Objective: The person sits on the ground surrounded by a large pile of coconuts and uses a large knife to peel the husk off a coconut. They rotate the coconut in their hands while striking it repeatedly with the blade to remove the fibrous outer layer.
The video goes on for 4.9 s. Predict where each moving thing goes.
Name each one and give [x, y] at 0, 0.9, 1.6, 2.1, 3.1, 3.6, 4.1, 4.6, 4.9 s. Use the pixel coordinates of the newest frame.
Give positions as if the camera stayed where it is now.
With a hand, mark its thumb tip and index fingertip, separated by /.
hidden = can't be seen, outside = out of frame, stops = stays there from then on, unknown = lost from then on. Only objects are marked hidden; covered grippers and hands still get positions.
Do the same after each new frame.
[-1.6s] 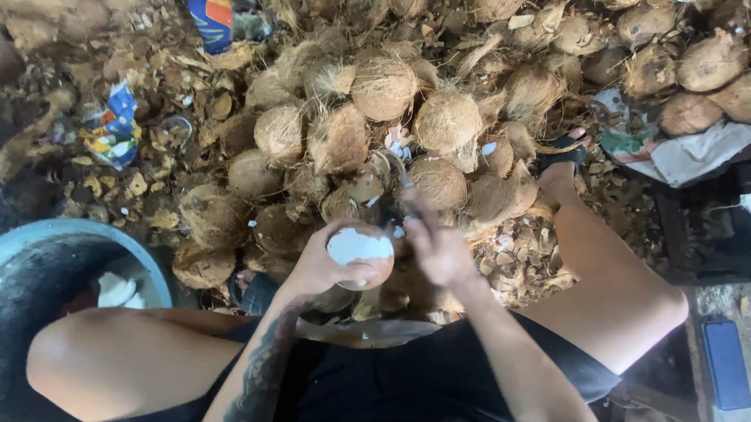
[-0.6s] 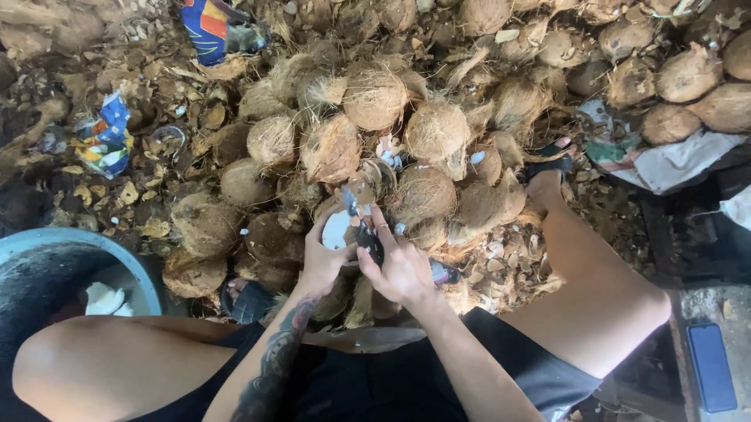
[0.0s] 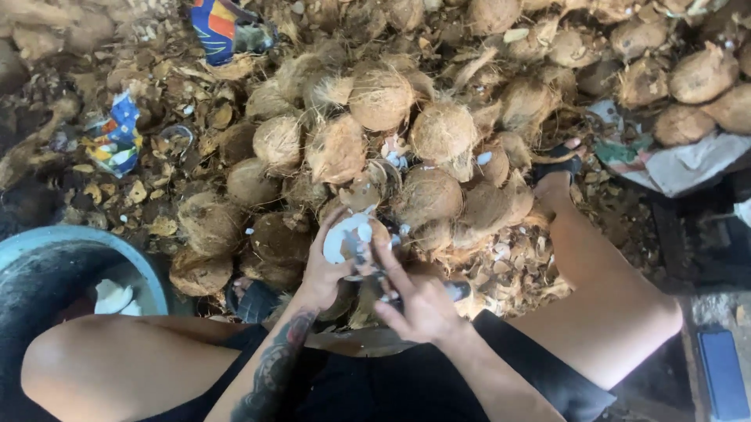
partly peeled coconut: [352, 244] [346, 250] [354, 248] [352, 249] [363, 270] [350, 262] [350, 256] [356, 264] [357, 261]
large dark-bladed knife: [378, 279] [373, 271] [380, 223] [385, 268] [429, 232] [375, 258] [395, 267] [385, 222] [429, 235]
left hand: [369, 268]/[347, 210] [352, 249]/[349, 223] [364, 262]/[363, 218] [350, 239]/[356, 220] [362, 275]/[380, 235] [364, 264]/[361, 229] [339, 236]/[352, 231] [342, 233]/[357, 243] [338, 243]/[351, 231]
right hand: [381, 305]/[387, 244] [374, 303]/[376, 244] [376, 236]/[378, 216] [380, 290]/[385, 243] [418, 238]/[415, 232] [376, 276]/[378, 239] [387, 285]/[389, 242] [392, 239]/[393, 220] [419, 246]/[421, 224]

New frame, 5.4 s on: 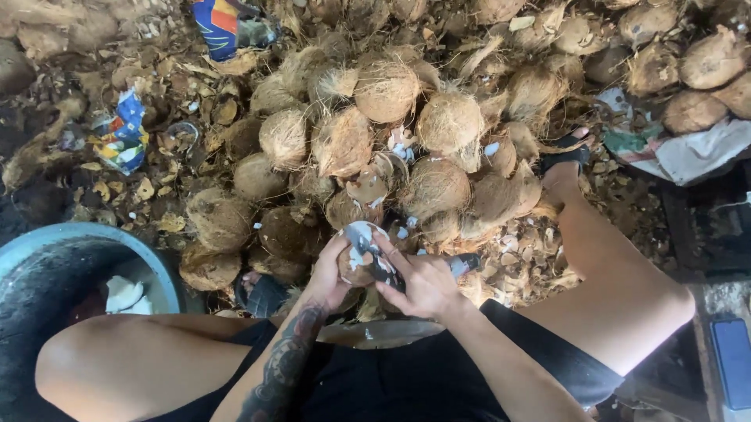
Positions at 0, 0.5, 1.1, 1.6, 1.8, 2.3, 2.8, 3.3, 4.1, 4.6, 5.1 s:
partly peeled coconut: [360, 253] [369, 255] [362, 255] [361, 244] [358, 243] [358, 246] [360, 242] [350, 240] [380, 273] [362, 246] [387, 296]
large dark-bladed knife: [384, 268] [405, 267] [384, 257] [404, 248] [374, 276] [372, 244] [385, 273] [370, 232] [430, 208] [390, 269] [450, 203]
left hand: [354, 234]/[358, 231] [365, 245]/[372, 226] [362, 241]/[362, 220] [345, 222]/[364, 227] [337, 222]/[361, 231] [344, 225]/[362, 225] [338, 223]/[359, 225] [335, 223]/[353, 222] [362, 244]/[379, 239] [347, 221]/[370, 227] [353, 231]/[378, 233]
right hand: [378, 289]/[379, 235] [402, 283]/[400, 240] [379, 278]/[379, 235] [395, 269]/[406, 230] [370, 303]/[372, 247] [372, 258]/[381, 214] [380, 292]/[386, 240] [368, 247]/[375, 222] [412, 234]/[414, 217] [390, 293]/[387, 238] [441, 200]/[425, 231]

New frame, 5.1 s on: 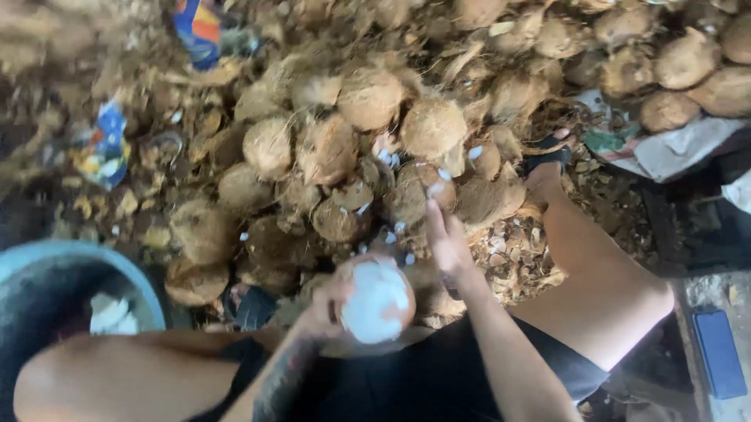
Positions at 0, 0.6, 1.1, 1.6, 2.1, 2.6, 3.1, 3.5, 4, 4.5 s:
partly peeled coconut: [374, 300] [355, 260] [360, 280] [343, 259] [348, 298] [345, 256] [347, 282] [360, 315] [355, 300] [315, 275]
large dark-bladed knife: [434, 205] [381, 274] [424, 225] [375, 270] [411, 218] [371, 287] [373, 229] [394, 239] [380, 242] [375, 261]
left hand: [338, 237]/[364, 238] [345, 230]/[359, 237] [328, 271]/[359, 239] [319, 234]/[350, 234] [345, 270]/[322, 233] [319, 239]/[347, 235] [341, 289]/[362, 249] [373, 346]/[392, 257] [369, 332]/[388, 251] [338, 291]/[329, 220]
right hand: [424, 203]/[411, 233] [379, 297]/[376, 242] [417, 235]/[411, 232] [373, 294]/[371, 241] [403, 210]/[404, 209] [369, 309]/[369, 249] [371, 257]/[368, 242] [400, 271]/[392, 205] [414, 263]/[384, 202] [406, 276]/[372, 200]

